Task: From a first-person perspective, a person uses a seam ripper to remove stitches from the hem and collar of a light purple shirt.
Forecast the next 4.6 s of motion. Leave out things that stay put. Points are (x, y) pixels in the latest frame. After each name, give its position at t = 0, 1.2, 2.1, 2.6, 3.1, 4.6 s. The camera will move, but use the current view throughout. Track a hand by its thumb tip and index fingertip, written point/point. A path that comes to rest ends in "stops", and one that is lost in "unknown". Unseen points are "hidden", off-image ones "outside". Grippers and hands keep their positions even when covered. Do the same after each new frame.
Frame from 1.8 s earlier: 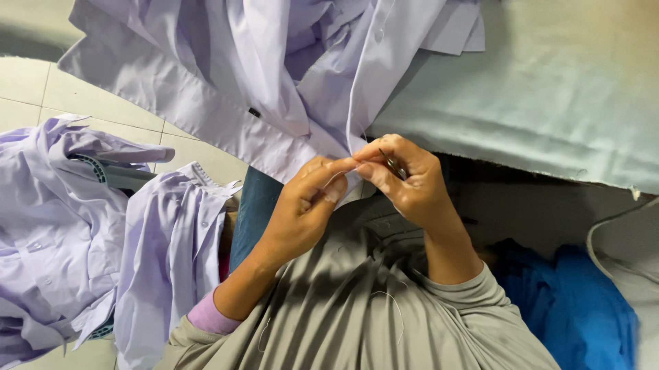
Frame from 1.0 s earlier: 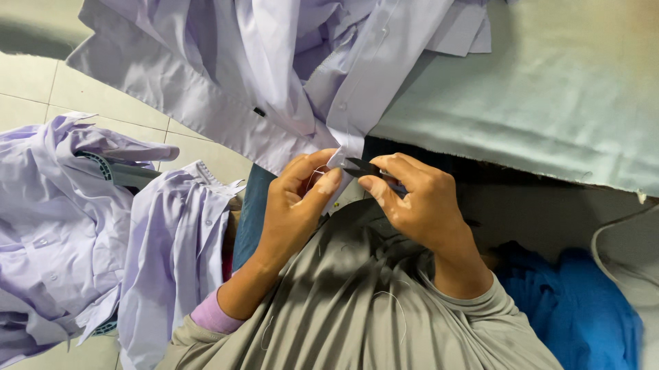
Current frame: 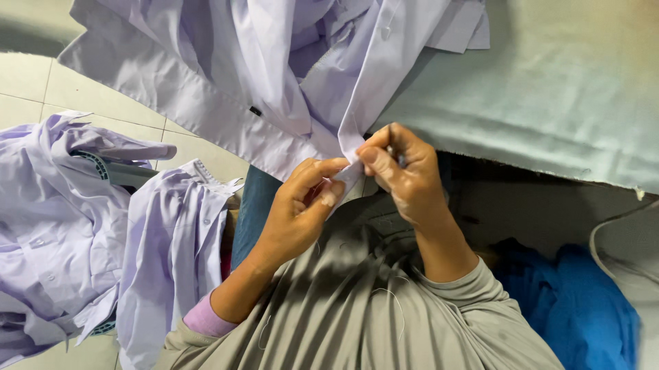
light purple shirt: (283, 67) (289, 65) (285, 60) (285, 61) (281, 61) (307, 44)
black-bladed thread snips: (396, 157) (385, 191) (399, 160) (398, 164) (400, 160) (414, 165)
left hand: (341, 192)/(347, 167) (338, 149)/(350, 142) (368, 168)/(370, 150) (363, 173)/(363, 150) (361, 177)/(362, 148) (378, 180)/(380, 157)
right hand: (363, 160)/(360, 160) (358, 191)/(362, 189) (386, 168)/(398, 158) (389, 169)/(396, 165) (384, 167)/(392, 162) (402, 172)/(411, 165)

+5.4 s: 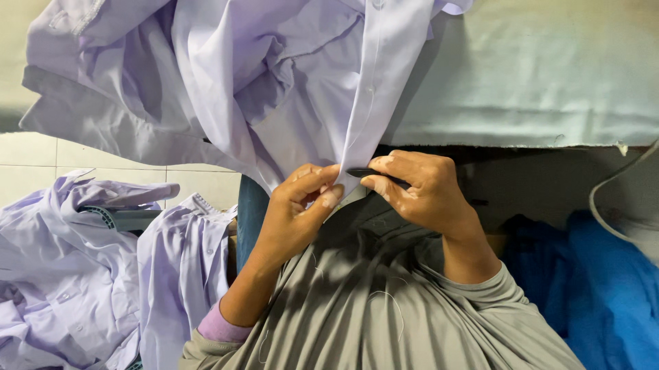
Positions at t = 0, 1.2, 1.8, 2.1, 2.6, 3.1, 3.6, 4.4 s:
black-bladed thread snips: (375, 175) (388, 176) (385, 180) (392, 176) (429, 148) (399, 156) (397, 163) (394, 168)
left hand: (342, 196)/(343, 171) (348, 199)/(352, 176) (342, 206)/(348, 178) (347, 194)/(350, 165) (376, 119)/(375, 92) (367, 178)/(369, 155) (364, 183)/(364, 151) (361, 183)/(368, 158)
right hand: (366, 182)/(369, 176) (376, 183)/(383, 172) (374, 189)/(377, 181) (380, 182)/(381, 176) (413, 157)/(423, 144) (386, 163)/(397, 152) (385, 172)/(394, 162) (384, 176)/(395, 165)

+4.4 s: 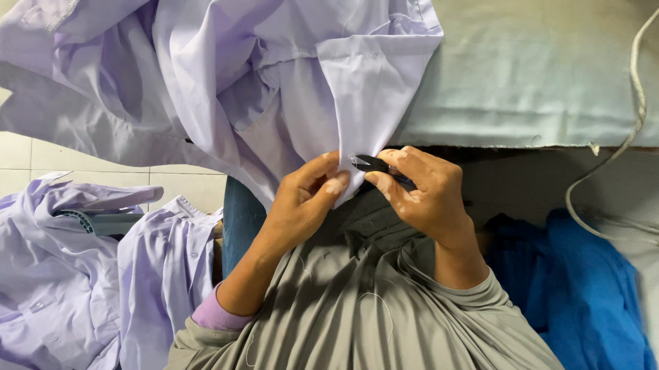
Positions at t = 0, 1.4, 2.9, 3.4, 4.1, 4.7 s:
light purple shirt: (232, 84) (224, 84) (232, 70) (227, 37) (266, 69) (266, 79)
black-bladed thread snips: (379, 168) (401, 168) (491, 110) (438, 145) (451, 151) (429, 240)
left hand: (346, 183)/(353, 158) (344, 196)/(347, 166) (210, 131)/(209, 117) outside (382, 174)/(379, 165) (328, 152)/(338, 163)
right hand: (369, 175)/(379, 165) (381, 185)/(385, 165) (452, 123)/(467, 116) (420, 156)/(428, 159) (428, 154)/(428, 159) (398, 251)/(403, 256)

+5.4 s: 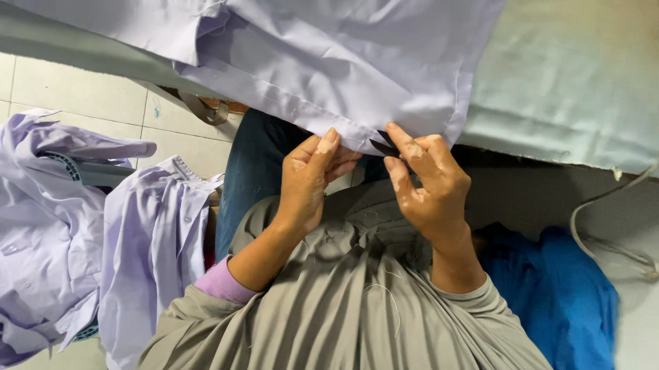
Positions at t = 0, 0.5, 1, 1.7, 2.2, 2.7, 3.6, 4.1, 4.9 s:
light purple shirt: (304, 53) (302, 53) (302, 55) (298, 52) (296, 49) (300, 45) (296, 39) (300, 39) (286, 36)
black-bladed thread snips: (393, 150) (373, 152) (391, 156) (344, 146) (311, 138) (312, 125) (302, 132) (397, 132) (524, 62)
left hand: (336, 137)/(348, 146) (340, 145)/(350, 147) (341, 151)/(350, 147) (293, 152)/(299, 146) (291, 159)/(297, 151) (268, 124)/(264, 115) (266, 133)/(262, 122) (223, 105)/(148, 85) (252, 130)/(222, 120)
right hand: (390, 161)/(389, 136) (373, 164)/(368, 146) (364, 162)/(376, 134) (339, 168)/(330, 143) (311, 142)/(300, 133) (311, 133)/(301, 122) (300, 135)/(290, 130) (374, 145)/(384, 110) (506, 70)/(530, 50)

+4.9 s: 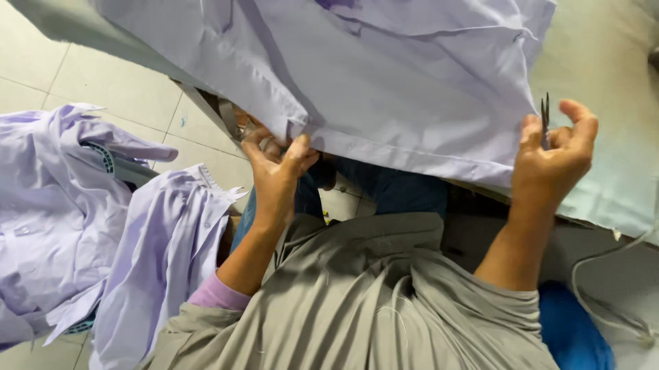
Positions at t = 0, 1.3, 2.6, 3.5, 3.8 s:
light purple shirt: (350, 72) (351, 80) (375, 67) (390, 51) (398, 53)
black-bladed thread snips: (545, 123) (376, 168) (446, 117) (455, 124) (455, 124)
left hand: (306, 145)/(277, 133) (348, 165)/(347, 163) (343, 161)/(348, 172) (332, 154)/(334, 160) (336, 148)/(338, 158)
right hand: (530, 127)/(553, 114) (368, 176)/(377, 168) (440, 130)/(456, 104) outside outside

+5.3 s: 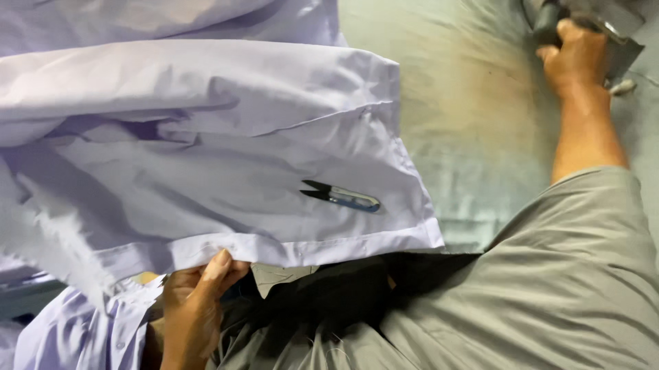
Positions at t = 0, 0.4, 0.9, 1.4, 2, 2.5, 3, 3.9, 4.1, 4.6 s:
light purple shirt: (206, 149) (200, 180) (214, 206) (214, 207) (211, 212) (209, 210) (209, 210) (224, 218) (223, 224) (225, 231)
black-bladed thread snips: (341, 196) (341, 196) (337, 208) (255, 267) (254, 282) (260, 309) (278, 285) (266, 317) (229, 292) (225, 315)
dark electric iron: (582, 36) (491, 79) hidden hidden hidden hidden hidden hidden hidden hidden
left hand: (226, 262)/(234, 260) (220, 270)/(237, 271) (202, 288)/(211, 271) (204, 293)/(214, 277) (208, 301)/(224, 284) (220, 296)/(227, 286) (249, 300)/(250, 291) (180, 292)/(191, 274) (165, 302)/(182, 283) (145, 322)/(168, 310)
right hand: (534, 52)/(555, 44) (436, 126)/(433, 134) (342, 228)/(337, 215) (269, 272)/(240, 274) (238, 296)/(223, 288) (245, 340)/(254, 321) (270, 296)/(276, 293) (229, 332)/(232, 317) (212, 304)/(207, 303) (210, 345)/(218, 320)

